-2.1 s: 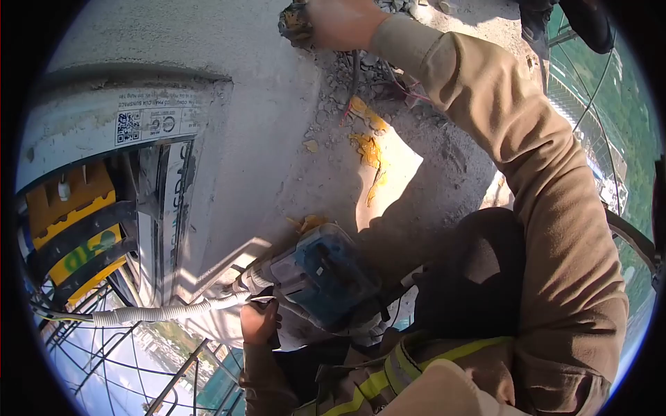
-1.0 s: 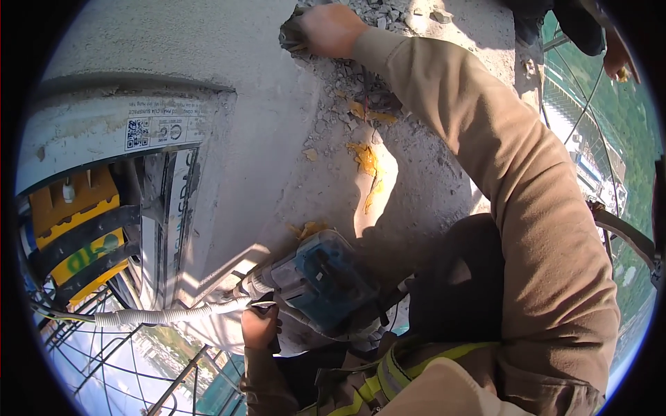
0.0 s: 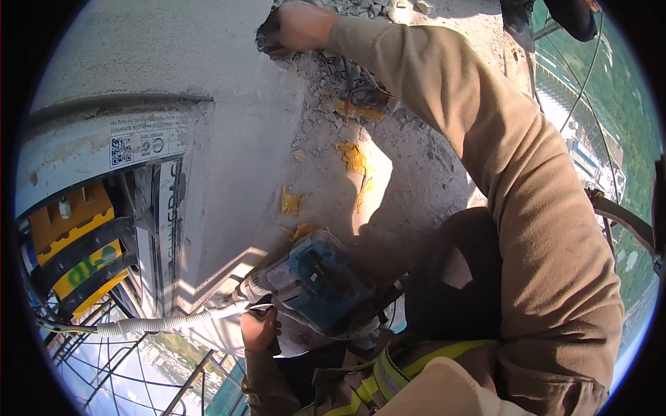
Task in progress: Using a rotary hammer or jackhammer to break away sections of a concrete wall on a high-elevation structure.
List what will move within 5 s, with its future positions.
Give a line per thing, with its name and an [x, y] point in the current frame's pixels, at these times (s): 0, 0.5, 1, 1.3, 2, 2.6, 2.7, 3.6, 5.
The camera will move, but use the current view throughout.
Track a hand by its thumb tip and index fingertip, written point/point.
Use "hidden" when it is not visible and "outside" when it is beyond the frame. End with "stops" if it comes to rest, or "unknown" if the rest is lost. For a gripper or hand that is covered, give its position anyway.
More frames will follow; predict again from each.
right hand: [272, 33]/[280, 30] [267, 39]/[271, 37] [315, 16]/[317, 19] [285, 17]/[290, 16] [273, 27]/[277, 25] [271, 22]/[277, 21] [271, 25]/[276, 23] [274, 32]/[283, 28] [280, 16]/[287, 17]

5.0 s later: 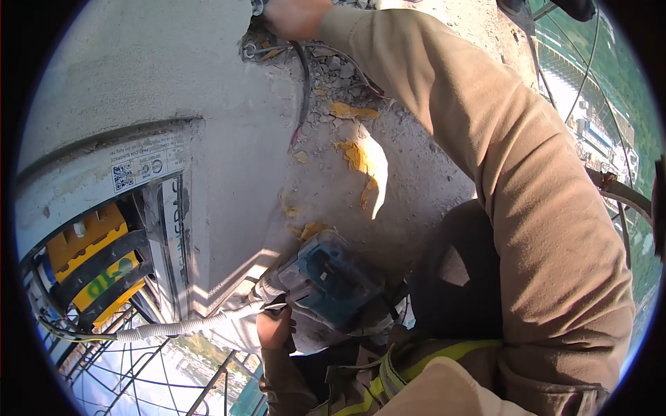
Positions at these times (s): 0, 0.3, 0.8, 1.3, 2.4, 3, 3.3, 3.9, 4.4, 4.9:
right hand: [269, 20]/[277, 21] [305, 24]/[305, 21] [302, 62]/[298, 53] [272, 49]/[279, 30] [272, 61]/[263, 54] [271, 58]/[268, 54] [302, 29]/[291, 31] [324, 59]/[326, 66] [300, 61]/[286, 46] [299, 58]/[291, 51]

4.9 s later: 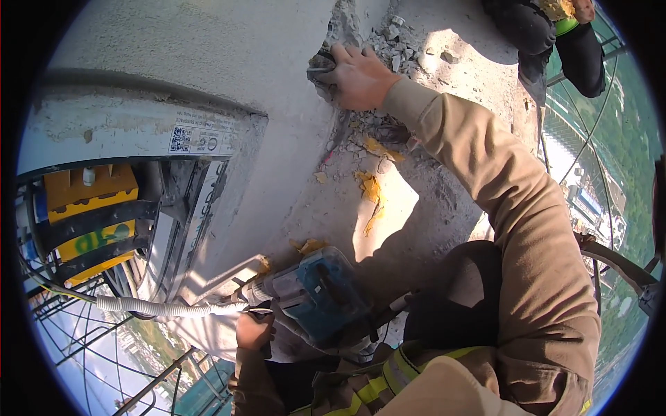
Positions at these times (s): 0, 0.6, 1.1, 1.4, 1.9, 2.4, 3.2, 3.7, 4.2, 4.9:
blue and grey rotary hammer: [314, 294] [309, 292] [310, 279] [309, 272] [311, 281] [317, 290] [314, 297] [313, 296] [306, 297] [307, 296]
right hand: [342, 86]/[335, 77] [337, 100]/[324, 84] [357, 103]/[358, 101] [355, 147]/[347, 137] [347, 203]/[351, 199] [353, 131]/[362, 125] [378, 96]/[348, 78] [368, 126]/[344, 111] [358, 121]/[336, 111] [365, 102]/[363, 99]

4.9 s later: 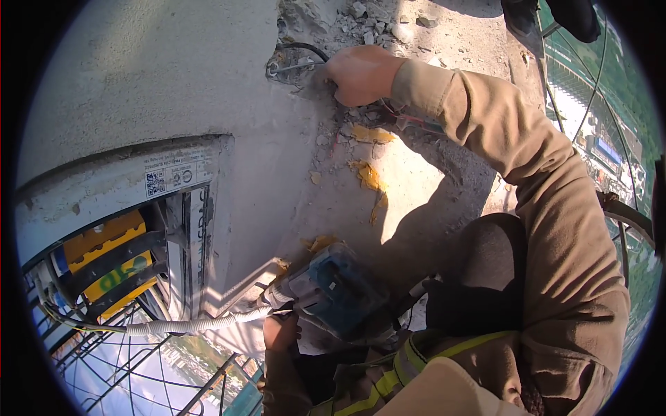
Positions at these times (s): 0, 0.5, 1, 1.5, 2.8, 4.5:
blue and grey rotary hammer: [330, 290] [327, 290] [325, 296] [328, 297] [348, 271] hidden
left hand: [296, 314]/[294, 315] [295, 314]/[295, 315] [295, 314]/[295, 312] [294, 315]/[294, 319] [320, 306]/[318, 300] unknown
right hand: [343, 88]/[342, 85] [358, 115]/[349, 110] [315, 80]/[309, 76] [289, 86]/[278, 90] [366, 250]/[372, 227] unknown

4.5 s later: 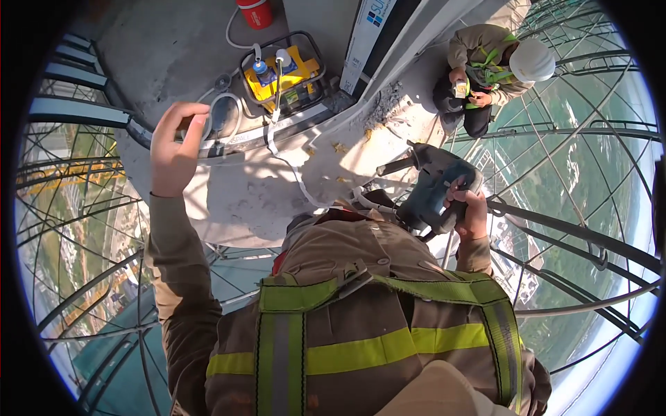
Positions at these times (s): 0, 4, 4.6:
blue and grey rotary hammer: [435, 185] [420, 154] [434, 152]
right hand: [459, 193]/[460, 182] [417, 163]/[415, 161] [441, 160]/[441, 160]

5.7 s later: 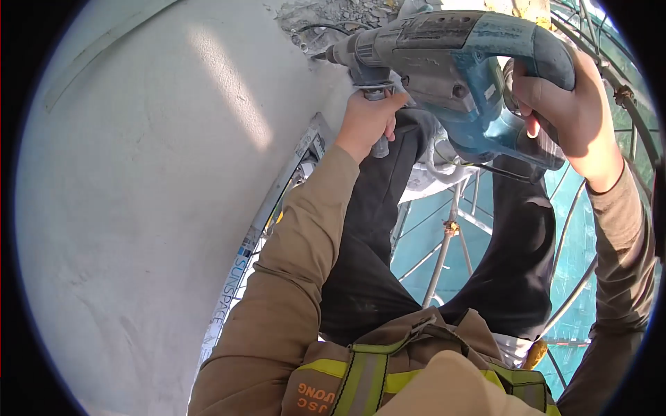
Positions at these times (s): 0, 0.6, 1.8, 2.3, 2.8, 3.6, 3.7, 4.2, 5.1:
blue and grey rotary hammer: [458, 81] [429, 41] [466, 67] [437, 83] [445, 113] [442, 98] [453, 91] [445, 99] [403, 126]
left hand: [403, 98]/[393, 107] [392, 69]/[383, 81] [421, 90]/[414, 90] [401, 96]/[398, 94] [391, 112]/[384, 112] [381, 101]/[369, 104] [391, 92]/[379, 95] [380, 103]/[369, 101] [354, 119]/[349, 120]
right hand: [522, 95]/[515, 85] outside [520, 32]/[513, 13] [489, 118]/[481, 96] [502, 142]/[501, 133] [511, 105]/[506, 106] [519, 92]/[514, 87] [512, 104]/[513, 108] [440, 182]/[435, 164]

